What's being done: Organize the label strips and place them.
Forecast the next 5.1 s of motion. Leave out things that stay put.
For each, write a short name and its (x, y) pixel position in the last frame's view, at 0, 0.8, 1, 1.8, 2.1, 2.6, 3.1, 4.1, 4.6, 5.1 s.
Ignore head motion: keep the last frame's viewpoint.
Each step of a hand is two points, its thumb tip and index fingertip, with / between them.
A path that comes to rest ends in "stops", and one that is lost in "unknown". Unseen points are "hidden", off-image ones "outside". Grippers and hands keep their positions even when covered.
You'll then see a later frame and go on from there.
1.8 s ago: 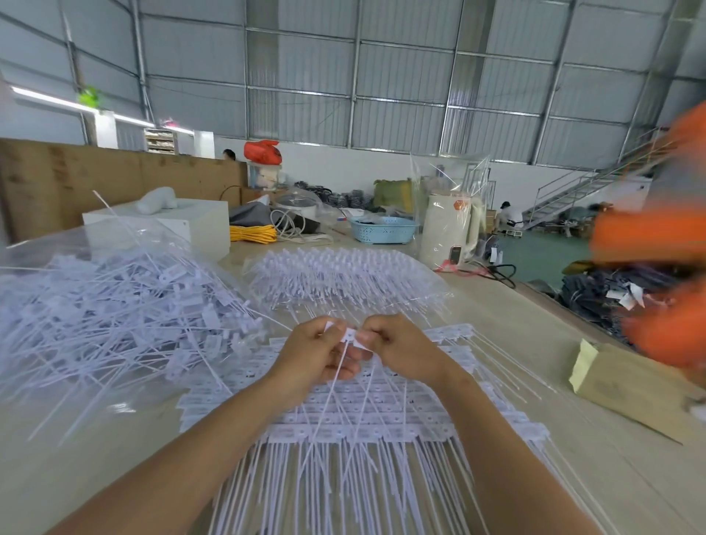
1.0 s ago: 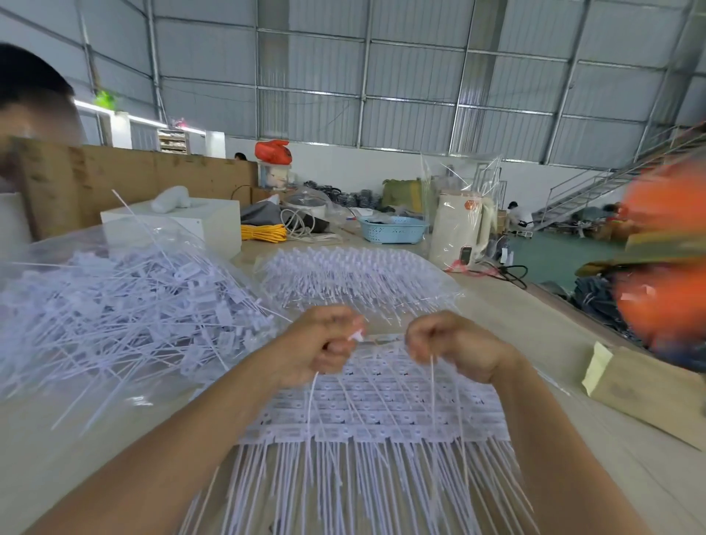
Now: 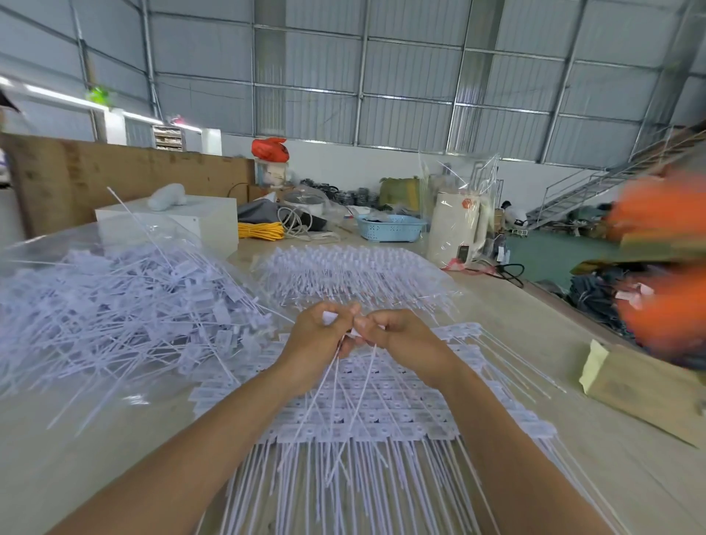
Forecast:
short white label strip: (357, 328) (355, 327) (355, 329) (358, 327) (341, 332) (315, 301) (347, 279) hidden hidden hidden
white label strip with ties: hidden hidden hidden hidden hidden hidden hidden (349, 335) (349, 335) (390, 333)
left hand: (355, 302)/(348, 322) (361, 292)/(363, 322) (358, 289)/(360, 327) (341, 266)/(388, 306) (334, 264)/(366, 303) (308, 255)/(316, 264) (336, 271)/(309, 278) (95, 296)/(103, 282) (202, 291)/(196, 286) (322, 351)/(312, 347)
right hand: (351, 318)/(357, 347) (358, 316)/(363, 338) (353, 317)/(356, 341) (358, 291)/(357, 316) (339, 306)/(331, 302) (308, 331)/(303, 358) (345, 314)/(333, 326) (326, 352)/(321, 361) (360, 331)/(355, 336) (399, 340)/(399, 328)

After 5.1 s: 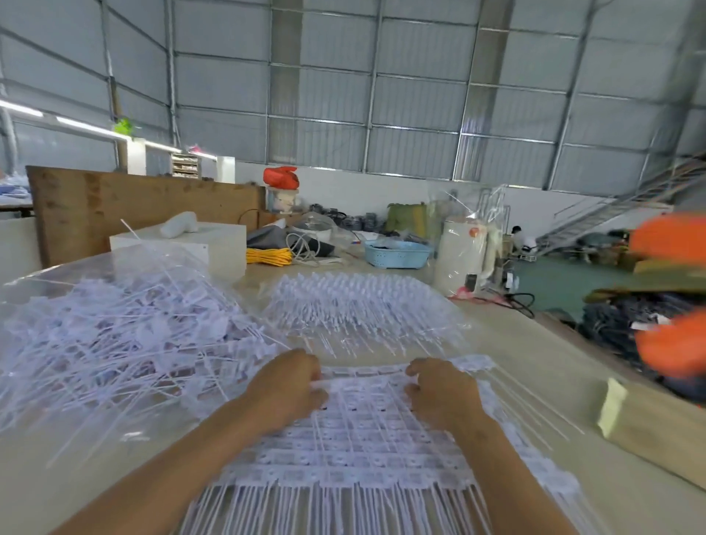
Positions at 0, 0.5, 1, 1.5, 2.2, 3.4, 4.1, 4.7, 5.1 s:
white label strip with ties: (397, 370) (392, 325) (488, 153) (452, 413) (458, 424) (427, 393) (460, 370) (406, 377) (405, 367)
bunch of white label ties: hidden hidden hidden hidden hidden (342, 363) (326, 358) (344, 386) (340, 364)
left hand: (326, 387)/(316, 383) (342, 329)/(353, 346) (373, 404)/(372, 414) (310, 333)/(349, 373) (342, 350)/(329, 374) (362, 360)/(366, 365) (348, 328)/(339, 340) (361, 351)/(367, 361) (357, 339)/(357, 339)
right hand: (406, 377)/(406, 363) (364, 332)/(395, 335) (486, 141)/(493, 164) (337, 371)/(364, 384) (334, 369)/(343, 393) (367, 355)/(371, 380) (406, 334)/(436, 365) (352, 333)/(352, 339) (364, 345)/(371, 363)

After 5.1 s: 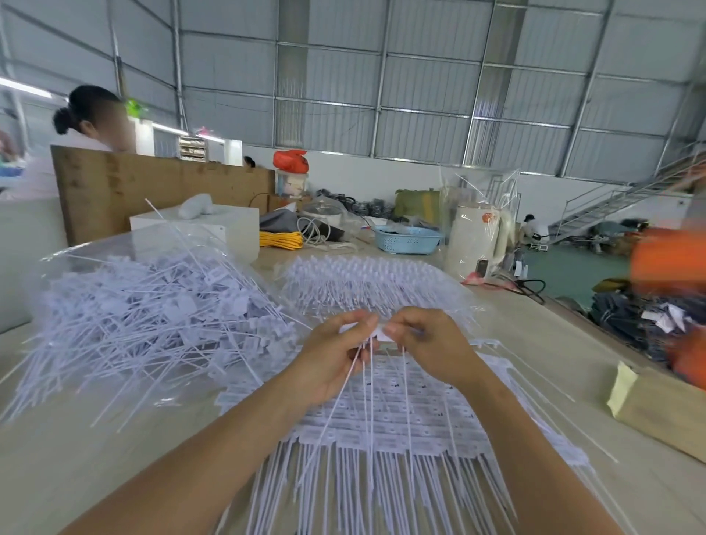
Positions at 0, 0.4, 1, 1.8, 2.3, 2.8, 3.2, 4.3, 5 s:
white label strip with ties: (425, 342) (418, 352) (431, 349) (441, 371) (439, 366) (448, 357) (441, 353) (441, 356) (448, 346)
bunch of white label ties: (360, 340) (359, 356) (366, 353) (228, 288) hidden hidden hidden hidden hidden
left hand: (377, 317)/(375, 317) (379, 329)/(378, 339) (378, 308)/(397, 335) (237, 271)/(233, 271) (232, 285)/(226, 257) (398, 317)/(374, 339) (402, 342)/(414, 354) (397, 339)/(387, 360) (410, 330)/(401, 346)
right hand: (383, 322)/(391, 339) (375, 341)/(379, 358) (384, 338)/(378, 334) (389, 357)/(382, 354) (387, 359)/(381, 356) (396, 343)/(394, 337) (408, 333)/(401, 340) (392, 354)/(395, 365) (379, 357)/(384, 339)

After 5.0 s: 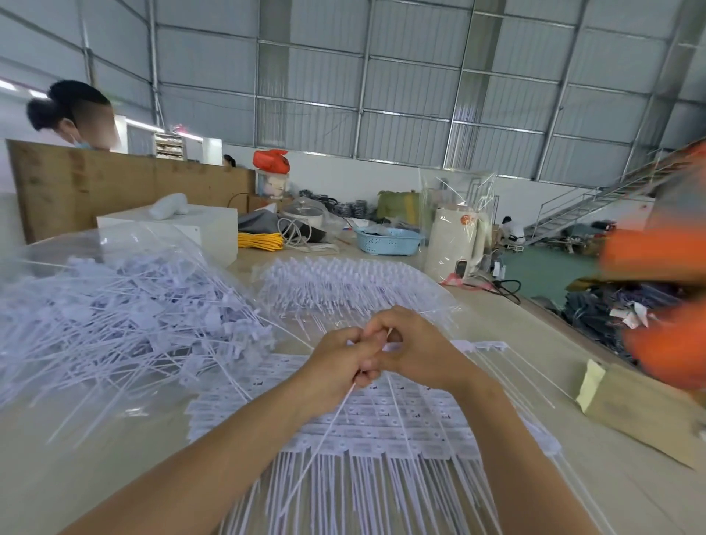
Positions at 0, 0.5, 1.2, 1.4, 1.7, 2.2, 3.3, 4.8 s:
white label strip with ties: (425, 347) (430, 348) (494, 257) (513, 150) (407, 324) (397, 357) (390, 359) (426, 360)
bunch of white label ties: (357, 373) (349, 351) (336, 372) (336, 371) (333, 355) (333, 346) (349, 364) (269, 245)
left hand: (388, 332)/(378, 349) (383, 331)/(374, 348) (352, 342)/(348, 356) (351, 343)/(347, 357) (346, 332)/(349, 338) (354, 333)/(352, 348) (366, 312)/(384, 343) (262, 201)/(279, 220)
right hand: (357, 360)/(362, 342) (378, 345)/(380, 360) (382, 261)/(389, 269) (359, 170)/(371, 192) (345, 312)/(352, 328) (359, 358)/(364, 354) (355, 357)/(355, 340) (382, 350)/(400, 366)

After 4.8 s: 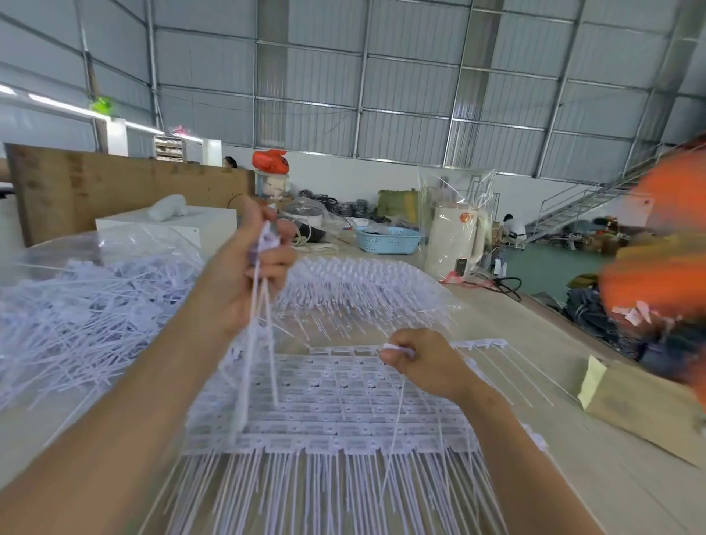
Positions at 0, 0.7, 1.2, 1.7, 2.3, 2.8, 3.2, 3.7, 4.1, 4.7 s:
white label strip with ties: (425, 359) (415, 355) (406, 349) (404, 360) (389, 355) (383, 358) (386, 329) (380, 354) (383, 340) (392, 328)
bunch of white label ties: (265, 245) (195, 301) hidden hidden hidden hidden hidden hidden hidden hidden
left hand: (257, 201)/(274, 220) (201, 295)/(214, 275) (206, 303)/(199, 283) (393, 337)/(383, 362) (375, 333)/(377, 363) (369, 344)/(360, 357) (358, 312)/(379, 340) (374, 324)/(373, 332) (376, 327)/(375, 343) (364, 336)/(353, 342)
right hand: (380, 349)/(399, 365) (371, 350)/(386, 365) (366, 345)/(382, 360) (374, 363)/(379, 349) (375, 351)/(384, 369) (378, 353)/(374, 355) (372, 334)/(370, 338) (369, 338)/(378, 346) (379, 320)/(381, 337) (376, 330)/(381, 344)

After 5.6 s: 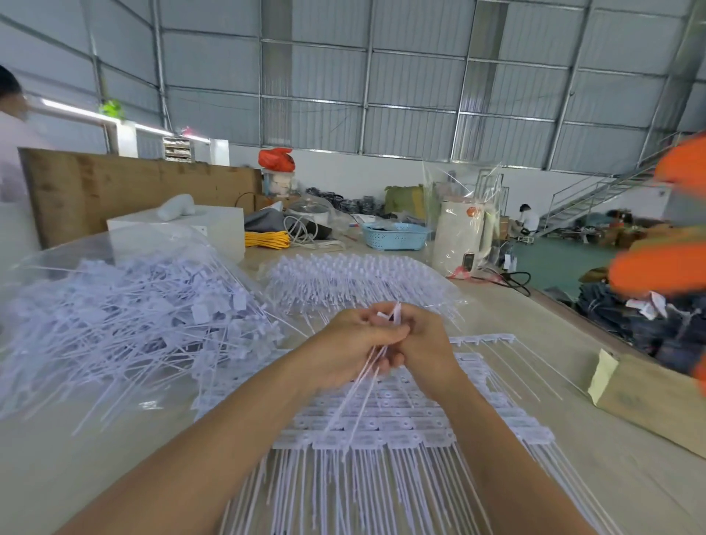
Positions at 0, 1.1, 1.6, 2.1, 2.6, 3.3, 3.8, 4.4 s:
long white label strip with ties: (458, 340) (458, 340) (414, 338) (417, 309) (392, 266) (405, 405) (421, 383) (426, 356)
left hand: (409, 334)/(407, 325) (262, 310)/(260, 308) (345, 345)/(348, 351) (356, 293)/(359, 296) (301, 255)/(279, 257) (281, 389)/(279, 377) (316, 356)/(311, 345) (319, 322)/(309, 316)
right hand: (371, 317)/(367, 318) (377, 349)/(374, 347) (400, 367)/(393, 375) (432, 317)/(422, 298) (395, 316)/(420, 260) (388, 462)/(406, 394) (419, 453)/(411, 402) (341, 329)/(350, 341)

